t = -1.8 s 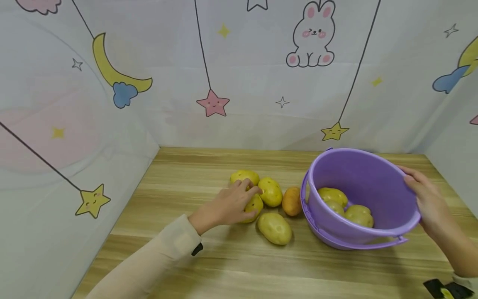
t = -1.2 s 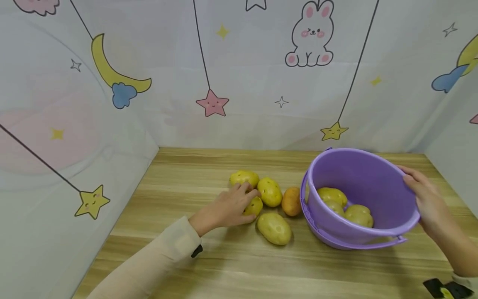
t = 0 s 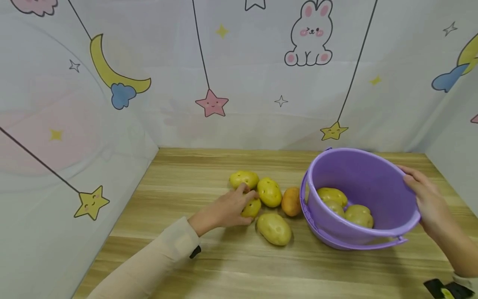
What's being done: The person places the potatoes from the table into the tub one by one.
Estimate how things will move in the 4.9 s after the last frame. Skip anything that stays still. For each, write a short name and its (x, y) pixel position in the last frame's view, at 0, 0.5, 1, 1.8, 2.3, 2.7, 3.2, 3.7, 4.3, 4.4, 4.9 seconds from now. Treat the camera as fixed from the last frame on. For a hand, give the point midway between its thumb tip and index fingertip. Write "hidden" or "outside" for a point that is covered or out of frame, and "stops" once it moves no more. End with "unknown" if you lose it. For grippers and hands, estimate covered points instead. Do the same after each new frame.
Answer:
yellow potato with dark spots: (249, 208) (245, 206) (246, 201) (276, 180) (307, 175) (330, 178) (343, 177) (330, 202) stops
left hand: (252, 207) (249, 205) (248, 200) (277, 180) (307, 176) (330, 179) (341, 177) (335, 165) (307, 161) (303, 161) (281, 161)

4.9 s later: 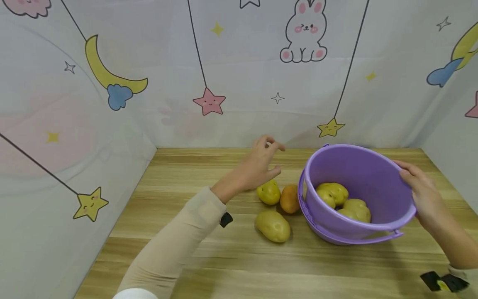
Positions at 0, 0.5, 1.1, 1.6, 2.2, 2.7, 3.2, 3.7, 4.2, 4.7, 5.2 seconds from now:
oblong yellow potato: (242, 178) (242, 178) (242, 178) (242, 178) (244, 179) (244, 178) (246, 176) (243, 174) (242, 172) (244, 168) (251, 165)
left hand: (278, 158) (267, 159) (255, 164) (251, 170) (249, 176) (247, 178) (248, 177) (244, 175) (243, 172) (244, 168) (250, 165)

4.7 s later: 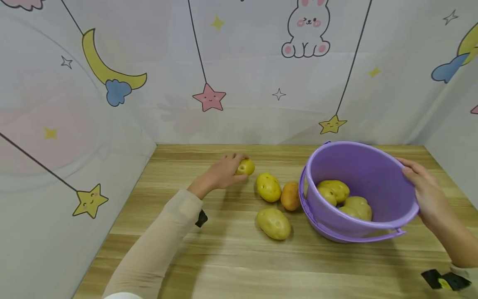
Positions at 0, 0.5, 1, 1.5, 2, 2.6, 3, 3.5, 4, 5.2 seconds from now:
oblong yellow potato: (243, 168) (249, 165) (262, 163) (273, 161) (291, 160) (323, 162) (343, 169) (354, 179) (360, 187) (350, 209)
left hand: (244, 166) (250, 163) (264, 161) (274, 160) (292, 159) (324, 162) (345, 169) (355, 178) (361, 186) (333, 173)

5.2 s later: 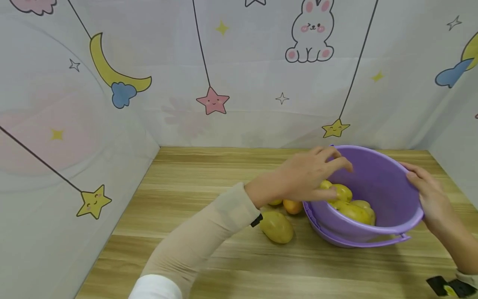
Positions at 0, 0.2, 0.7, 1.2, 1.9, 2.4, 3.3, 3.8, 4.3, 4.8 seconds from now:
bright yellow potato: (275, 201) (275, 201) (275, 201) (275, 201) (275, 201) (275, 201) (272, 191) stops
left hand: (336, 179) (326, 175) (312, 170) (297, 164) (284, 170) (279, 176) (275, 187) (275, 191) stops

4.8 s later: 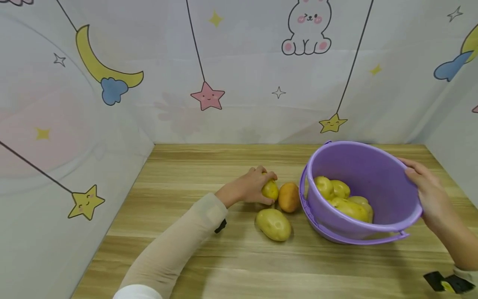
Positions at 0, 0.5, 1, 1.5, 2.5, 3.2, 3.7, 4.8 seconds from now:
bright yellow potato: (268, 189) (265, 188) (263, 187) (263, 184) (269, 172) (284, 170) (298, 166) (333, 176)
left hand: (270, 190) (267, 188) (265, 187) (264, 184) (272, 172) (287, 170) (302, 166) (337, 177)

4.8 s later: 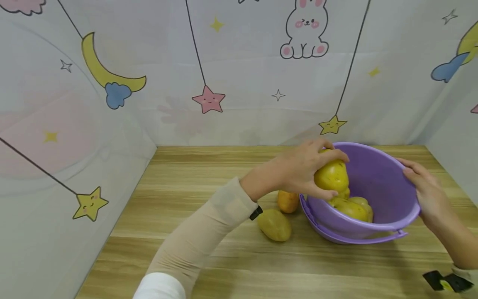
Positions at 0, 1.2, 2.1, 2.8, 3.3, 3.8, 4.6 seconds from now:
bright yellow potato: (331, 176) (327, 185) stops
left hand: (335, 177) (327, 172) (307, 163) (293, 166) (290, 176) (288, 187) (291, 196)

